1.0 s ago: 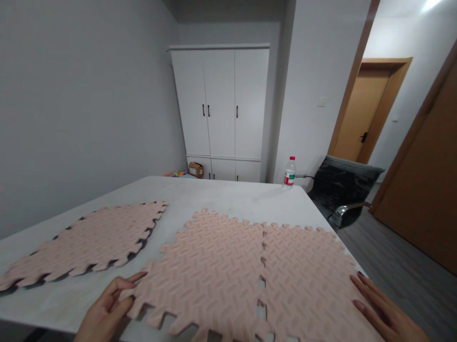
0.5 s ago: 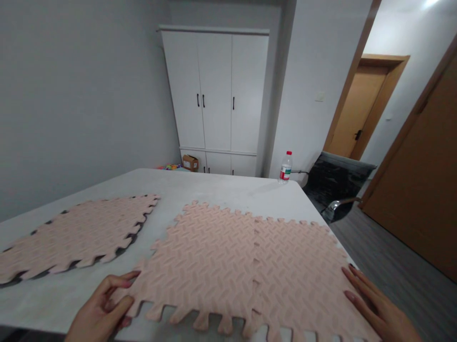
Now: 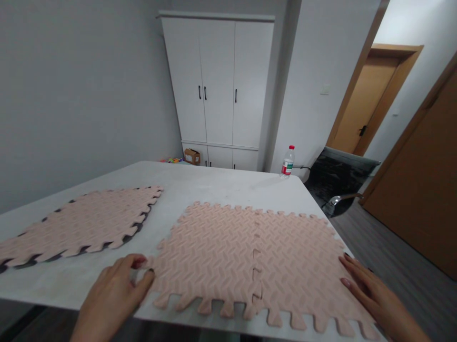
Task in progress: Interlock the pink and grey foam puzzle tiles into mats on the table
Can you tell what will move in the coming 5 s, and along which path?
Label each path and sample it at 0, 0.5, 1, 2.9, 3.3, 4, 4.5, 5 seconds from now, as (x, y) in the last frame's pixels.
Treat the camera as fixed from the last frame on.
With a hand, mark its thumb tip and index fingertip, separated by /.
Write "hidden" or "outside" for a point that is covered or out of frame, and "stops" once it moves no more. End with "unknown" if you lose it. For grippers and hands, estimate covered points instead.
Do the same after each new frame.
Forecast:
pink foam puzzle tile: (91, 219) (91, 219) (91, 219) hidden (261, 160) (285, 194) stops
right hand: (346, 284)/(342, 261) (344, 276)/(336, 256) (257, 228)/(255, 211) (269, 216)/(264, 210) (330, 185)/(313, 186) (316, 209)/(316, 204) (314, 211)/(314, 207) (305, 207)/(307, 203)

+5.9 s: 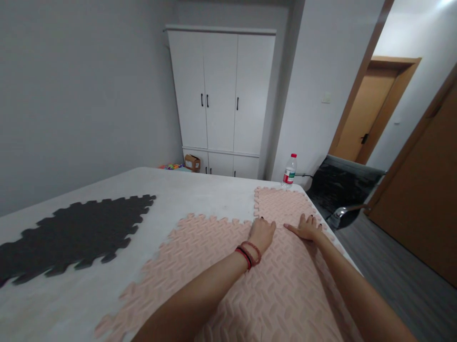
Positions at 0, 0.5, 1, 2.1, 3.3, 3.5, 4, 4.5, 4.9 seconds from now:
dark grey foam puzzle tile: (86, 230) (86, 230) hidden (231, 201) (225, 201) (225, 200) (230, 200) stops
left hand: (275, 234)/(274, 225) (261, 232)/(263, 223) unknown
right hand: (286, 225)/(305, 215) (288, 222)/(304, 215) (290, 221)/(304, 217) (290, 219)/(303, 216) (253, 213)/(257, 215) (245, 215)/(252, 211) (255, 214)/(257, 213) stops

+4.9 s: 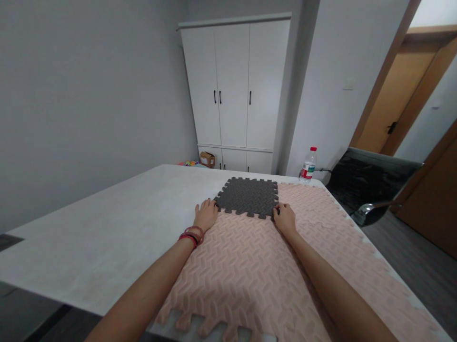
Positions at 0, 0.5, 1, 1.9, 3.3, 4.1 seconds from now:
left hand: (219, 209)/(217, 202) (221, 210)/(221, 200) (227, 211)/(228, 203) (229, 213)/(229, 202) (275, 192)/(273, 185) (279, 188)/(277, 183)
right hand: (276, 208)/(276, 208) (275, 209)/(275, 201) (275, 209)/(273, 204) (247, 206)/(253, 198) (347, 222)/(349, 217) (347, 221)/(348, 216)

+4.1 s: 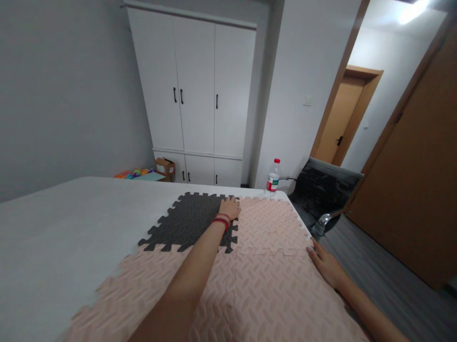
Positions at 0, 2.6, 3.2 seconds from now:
pink foam puzzle tile: (284, 298) hidden (164, 291)
pink foam puzzle tile: (269, 221) hidden (197, 205)
left hand: (241, 210)/(239, 203) outside outside

